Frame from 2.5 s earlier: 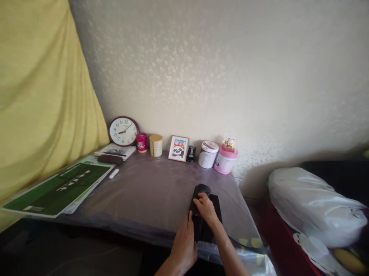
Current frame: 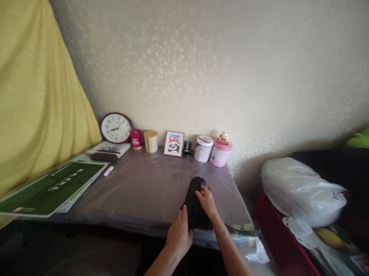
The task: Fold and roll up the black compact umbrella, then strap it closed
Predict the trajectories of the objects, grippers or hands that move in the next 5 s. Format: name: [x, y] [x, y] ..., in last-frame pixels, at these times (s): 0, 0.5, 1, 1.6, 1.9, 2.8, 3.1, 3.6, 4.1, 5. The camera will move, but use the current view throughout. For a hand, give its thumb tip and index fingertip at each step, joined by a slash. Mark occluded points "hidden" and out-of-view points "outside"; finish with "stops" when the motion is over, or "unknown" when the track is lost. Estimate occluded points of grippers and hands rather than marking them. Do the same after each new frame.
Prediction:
right hand: [197, 191]/[199, 186] [197, 191]/[199, 186] [203, 190]/[206, 188] [209, 193]/[209, 192] [209, 193]/[207, 195] [205, 187]/[203, 191] [198, 184]/[198, 183] [193, 186]/[195, 183] [190, 189]/[189, 186] [190, 189]/[185, 187]

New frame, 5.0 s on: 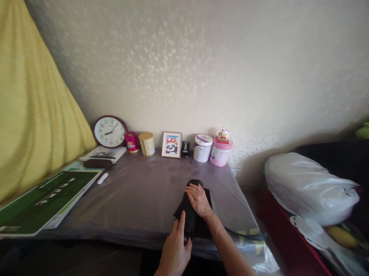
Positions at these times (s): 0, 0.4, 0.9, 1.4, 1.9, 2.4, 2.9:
right hand: [189, 194]/[184, 192] [206, 181]/[203, 178] [202, 206]/[198, 195] [210, 198]/[207, 190] [205, 194]/[201, 187] stops

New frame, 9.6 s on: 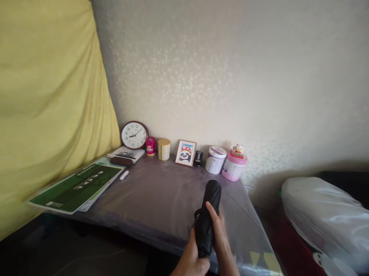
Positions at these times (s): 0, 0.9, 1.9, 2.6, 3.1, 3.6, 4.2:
black compact umbrella: [208, 219] [207, 221] [204, 223] [198, 217] stops
left hand: [209, 261]/[203, 225] [207, 264]/[202, 222] [207, 242]/[193, 215] [191, 242]/[194, 213] [189, 243]/[193, 214] [189, 243]/[195, 215] [188, 243]/[196, 218]

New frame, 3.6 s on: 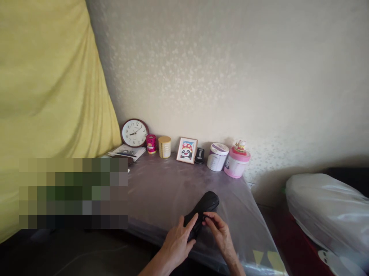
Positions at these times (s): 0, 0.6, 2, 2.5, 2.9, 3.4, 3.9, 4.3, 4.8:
black compact umbrella: [200, 215] [200, 216] [198, 218] [199, 217] [199, 217] [199, 215] [200, 217] [195, 214] [193, 213]
left hand: [190, 241]/[196, 214] [190, 242]/[198, 216] [182, 251]/[186, 219] [176, 251]/[189, 222] [174, 253]/[189, 222] [173, 249]/[188, 221] [176, 250]/[188, 220] [175, 240]/[181, 215] [174, 228]/[173, 209]
right hand: [207, 218]/[205, 214] [209, 223]/[206, 223] [206, 204]/[206, 205] [208, 205]/[207, 204] [200, 211]/[194, 203] [205, 213]/[202, 215] [223, 219]/[219, 218] [229, 224]/[227, 222] [228, 225]/[226, 223]

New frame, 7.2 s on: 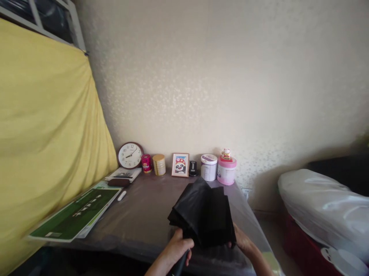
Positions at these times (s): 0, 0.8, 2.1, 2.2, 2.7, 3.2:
black compact umbrella: [199, 217] [211, 230] [214, 233] stops
left hand: [194, 242]/[192, 236] [192, 255]/[191, 224] [199, 264]/[203, 242] [205, 262]/[207, 241] [200, 250]/[208, 232] [198, 251]/[205, 234]

